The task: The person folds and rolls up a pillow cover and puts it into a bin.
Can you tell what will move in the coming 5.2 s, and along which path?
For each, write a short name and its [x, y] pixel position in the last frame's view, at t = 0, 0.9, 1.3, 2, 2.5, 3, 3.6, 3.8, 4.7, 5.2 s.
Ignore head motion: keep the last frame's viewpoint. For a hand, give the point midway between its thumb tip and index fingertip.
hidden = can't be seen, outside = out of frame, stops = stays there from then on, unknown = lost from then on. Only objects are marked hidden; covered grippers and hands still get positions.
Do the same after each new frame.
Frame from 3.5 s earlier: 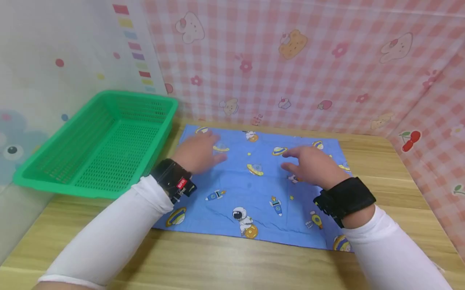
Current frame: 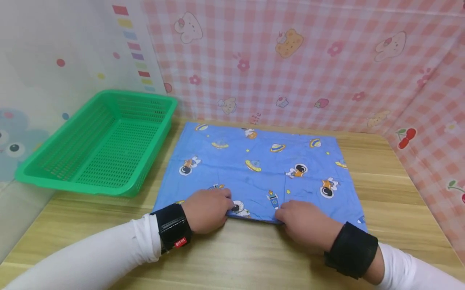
blue space-print pillow cover: [258, 176] [258, 176] [262, 175] [272, 173] [275, 171] [276, 170] [280, 167] stops
left hand: [226, 210] [186, 201] [180, 194] [181, 183] [177, 169] [171, 164] [170, 151] [168, 148] [175, 142] [182, 142]
right hand: [279, 221] [338, 221] [360, 216] [384, 208] [388, 193] [397, 190] [402, 173] [411, 168] [396, 156] [385, 149]

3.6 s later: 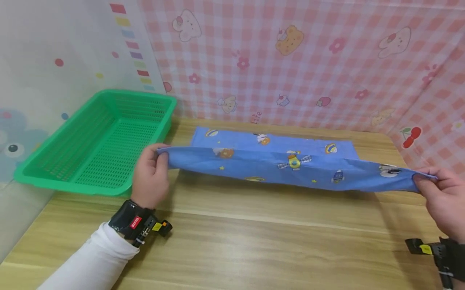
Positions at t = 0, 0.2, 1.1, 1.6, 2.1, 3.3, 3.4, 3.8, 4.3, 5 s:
left hand: [169, 151] [166, 148] [174, 142] [181, 141] [188, 140] [192, 143] stops
right hand: [405, 173] [415, 169] [400, 155] [388, 148] [380, 146] [365, 153] [365, 153] [359, 157] [359, 166] [358, 174]

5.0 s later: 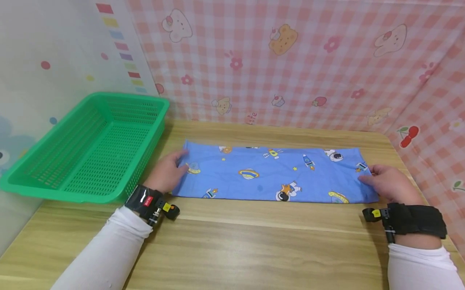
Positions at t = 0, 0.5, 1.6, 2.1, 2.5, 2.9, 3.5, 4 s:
left hand: [189, 156] [188, 156] [185, 158] [184, 158] [183, 158] [191, 165] [190, 173] [189, 172]
right hand: [355, 175] [356, 180] [360, 175] [362, 174] [364, 173] [352, 171] [337, 187] [336, 188]

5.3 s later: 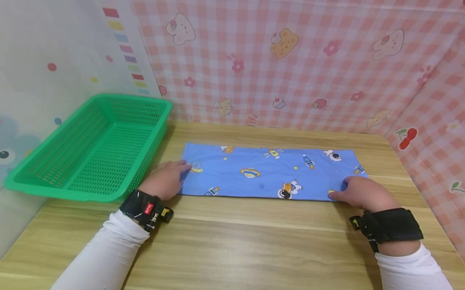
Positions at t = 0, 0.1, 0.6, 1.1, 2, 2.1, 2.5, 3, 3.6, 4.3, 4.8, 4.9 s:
right hand: [333, 188] [333, 188] [332, 186] [333, 185] [333, 183] [333, 183] [334, 181] [336, 179] [336, 177] unknown

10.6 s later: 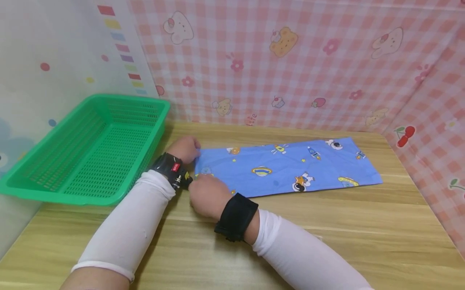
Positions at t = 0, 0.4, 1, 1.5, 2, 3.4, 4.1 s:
right hand: [197, 195] [196, 196] [196, 193] [199, 194] [202, 196] [204, 200] [207, 196]

